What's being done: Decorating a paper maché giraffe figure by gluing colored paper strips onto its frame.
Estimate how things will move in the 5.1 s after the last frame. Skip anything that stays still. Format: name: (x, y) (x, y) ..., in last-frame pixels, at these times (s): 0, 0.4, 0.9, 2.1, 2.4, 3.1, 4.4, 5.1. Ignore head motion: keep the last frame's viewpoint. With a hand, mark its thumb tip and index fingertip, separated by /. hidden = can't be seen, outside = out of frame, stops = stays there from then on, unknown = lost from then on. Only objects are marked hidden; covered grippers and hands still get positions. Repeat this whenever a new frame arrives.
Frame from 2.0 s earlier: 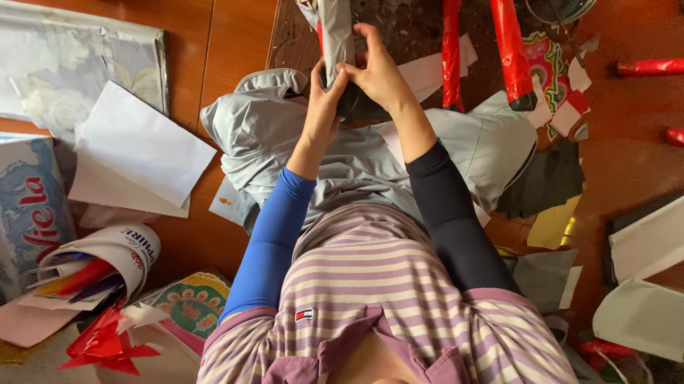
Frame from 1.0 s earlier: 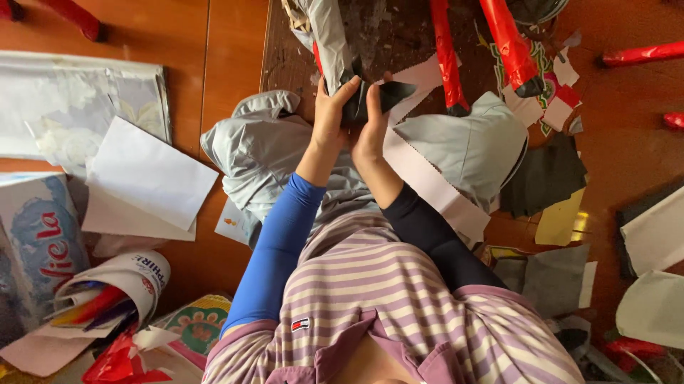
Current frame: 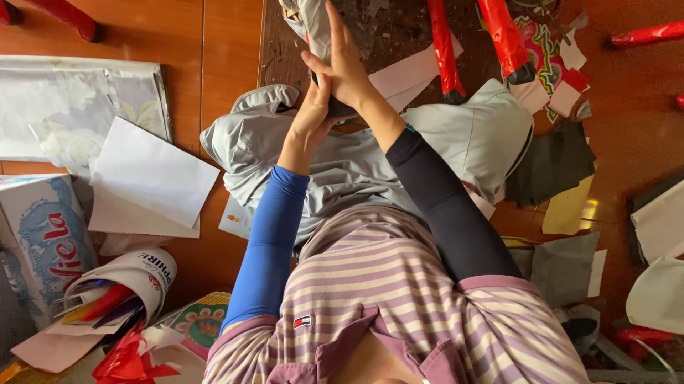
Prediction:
paper maché giraffe figure: (313, 19) (303, 26) (307, 33) outside outside outside outside outside
black paper strip: (338, 107) (334, 102) (327, 102) (310, 103) (311, 105) (315, 111) stops
red paper strip with white back: (479, 203) (439, 179) (393, 152) (532, 65) (508, 17) (405, 108) (424, 77) (428, 83)
left hand: (319, 75)/(329, 57) (337, 76)/(336, 64) (329, 79)/(329, 73) (313, 88)/(316, 86) (312, 84)/(316, 83) (308, 73)/(314, 88) (286, 94)/(294, 93) (292, 97)/(300, 96)
right hand: (303, 55)/(330, 1) (307, 31)/outside (388, 152)/(400, 136) outside outside (313, 90)/(294, 72) outside outside

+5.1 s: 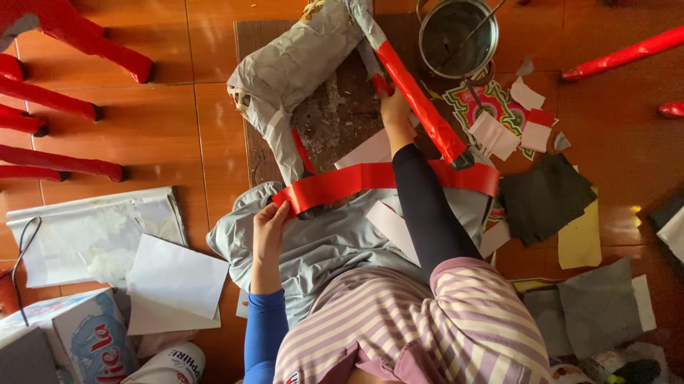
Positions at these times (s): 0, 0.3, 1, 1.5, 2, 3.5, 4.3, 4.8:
paper maché giraffe figure: (299, 64) (299, 62) (266, 123) (266, 123) (266, 123) (266, 141) (274, 128) (267, 125)
red paper strip with white back: (374, 177) (374, 178) (351, 177) (345, 155) (345, 158) (358, 161) (376, 164) (350, 150)
left hand: (284, 203)/(291, 200) (284, 204)/(290, 201) (288, 197)/(291, 201) (282, 196)/(287, 201) (291, 194)/(285, 190) (290, 184)/(302, 177) (295, 184)/(308, 173) (289, 192)/(274, 176)
right hand: (381, 89)/(391, 80) (393, 84)/(403, 78) (367, 150)/(360, 164) (325, 173)/(325, 167) (318, 173)/(319, 167) (321, 169)/(321, 165) (296, 171)/(315, 150) (293, 180)/(291, 179)

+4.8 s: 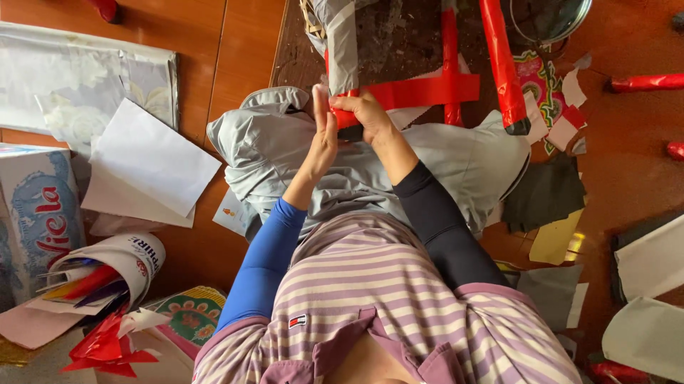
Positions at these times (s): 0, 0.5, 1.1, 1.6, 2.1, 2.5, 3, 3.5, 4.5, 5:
paper maché giraffe figure: (342, 21) (340, 16) (341, 13) (340, 11) (345, 10) outside outside outside outside outside
red paper strip with white back: (411, 93) (291, 70) (393, 73) (377, 86) (392, 74) (345, 100) (286, 81) (411, 40) (333, 97) (327, 123)
left hand: (328, 114)/(314, 87) (248, 24)/(210, 19) (354, 96)/(332, 74) (363, 104)/(343, 86) (360, 99)/(344, 84) (356, 103)/(329, 65) (250, 70)/(196, 59) (404, 87)/(404, 21) (355, 109)/(325, 70) (323, 7)/outside
right hand: (335, 101)/(330, 99) (326, 118)/(351, 74) (370, 88)/(367, 84) (422, 79)/(413, 76) (343, 96)/(339, 81) (333, 76)/(327, 82) (328, 79)/(327, 77) (411, 77)/(401, 43) (330, 55)/(313, 68) (316, 82)/(329, 62)

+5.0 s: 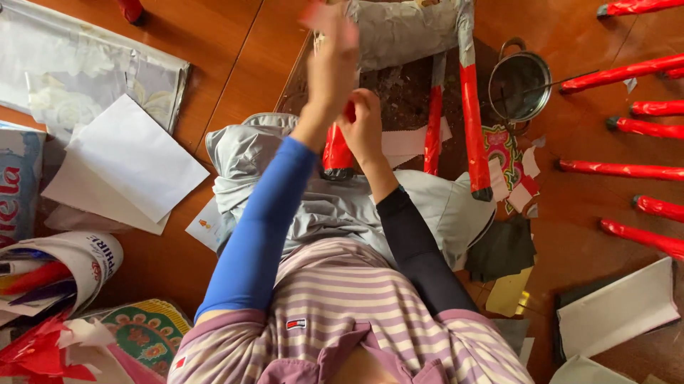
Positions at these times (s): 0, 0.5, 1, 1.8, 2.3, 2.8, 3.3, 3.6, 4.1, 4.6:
paper maché giraffe figure: (398, 32) (390, 31) (392, 32) (397, 23) (394, 21) (391, 28) (383, 23) (380, 23) (386, 24) (392, 29)
red paper strip with white back: (338, 144) (359, 97) (343, 130) (337, 120) (337, 113) (328, 117) (325, 116) (326, 113) (338, 117) (343, 117)
thin glue stick: (504, 105) (504, 105) (504, 105) (504, 105) (518, 102) (531, 99) (485, 105) (443, 101) (332, 89) (340, 68)
left hand: (350, 47)/(339, 11) (355, 106)/(324, 75) (357, 109)/(326, 83) (327, 47)/(320, 37) (329, 45)/(317, 31) (328, 56)/(311, 38) (315, 40)/(309, 31) (297, 46)/(305, 34) (295, 51)/(312, 43) (304, 58)/(316, 46)
right hand: (334, 107)/(348, 92) (365, 92)/(364, 89) (362, 91)/(352, 97) (358, 67)/(330, 78) (430, 89)/(429, 78) (512, 132)/(524, 113) (481, 133)/(467, 140) (481, 109)/(473, 100) (367, 112)/(359, 97) (368, 97)/(363, 85)

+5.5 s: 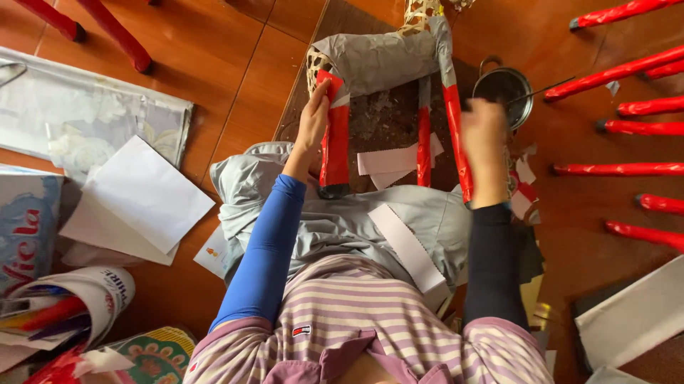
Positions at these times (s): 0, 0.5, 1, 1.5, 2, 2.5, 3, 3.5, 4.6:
paper maché giraffe figure: (379, 62) (389, 55) (405, 17) outside outside (311, 22) (299, 23) (346, 36) outside
red paper strip with white back: (337, 139) (342, 142) (369, 75) (366, 70) (349, 76) (309, 86) (327, 99) hidden hidden
left hand: (326, 96)/(329, 81) (351, 94)/(348, 73) (311, 120)/(312, 116) (291, 134)/(281, 95) (269, 131)/(265, 105) (313, 168)/(321, 165) (295, 109)/(316, 96) (322, 140)/(332, 129) (366, 99)/(338, 55)
right hand: (469, 113)/(472, 100) (338, 160)/(337, 149) (366, 106)/(358, 98) (387, 124)/(357, 110) (351, 146)/(356, 106) (420, 182)/(417, 191) (444, 183)/(440, 177) (374, 105)/(358, 99) (378, 63)/(357, 74)

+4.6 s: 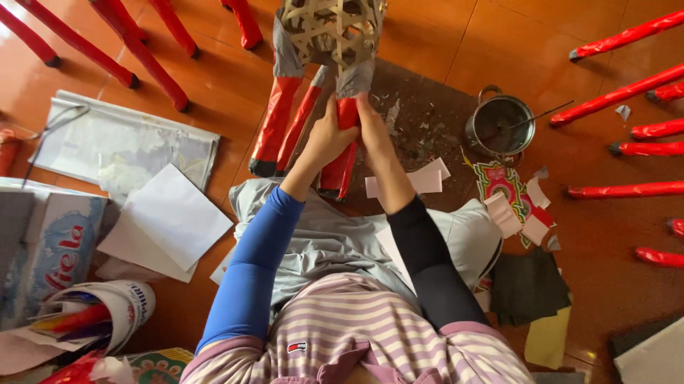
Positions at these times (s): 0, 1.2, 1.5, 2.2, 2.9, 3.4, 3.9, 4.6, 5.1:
paper maché giraffe figure: (329, 37) (341, 30) (345, 29) (341, 31) (338, 40) (333, 40) (296, 25) (305, 46) (301, 66)
left hand: (355, 128)/(331, 91) (373, 132)/(378, 107) (367, 142)/(346, 94) (367, 162)/(339, 119) (368, 161)/(338, 116) (259, 155)/(289, 149) (287, 165)/(280, 138) (278, 163)/(276, 138) (251, 181)/(267, 169)
right hand: (363, 96)/(346, 107) (388, 84)/(383, 86) (390, 84)/(383, 87) (394, 74)/(356, 78) (374, 69)/(405, 51) (365, 169)/(386, 142) (368, 171)/(372, 141) (351, 171)/(360, 147) (430, 212)/(430, 212)

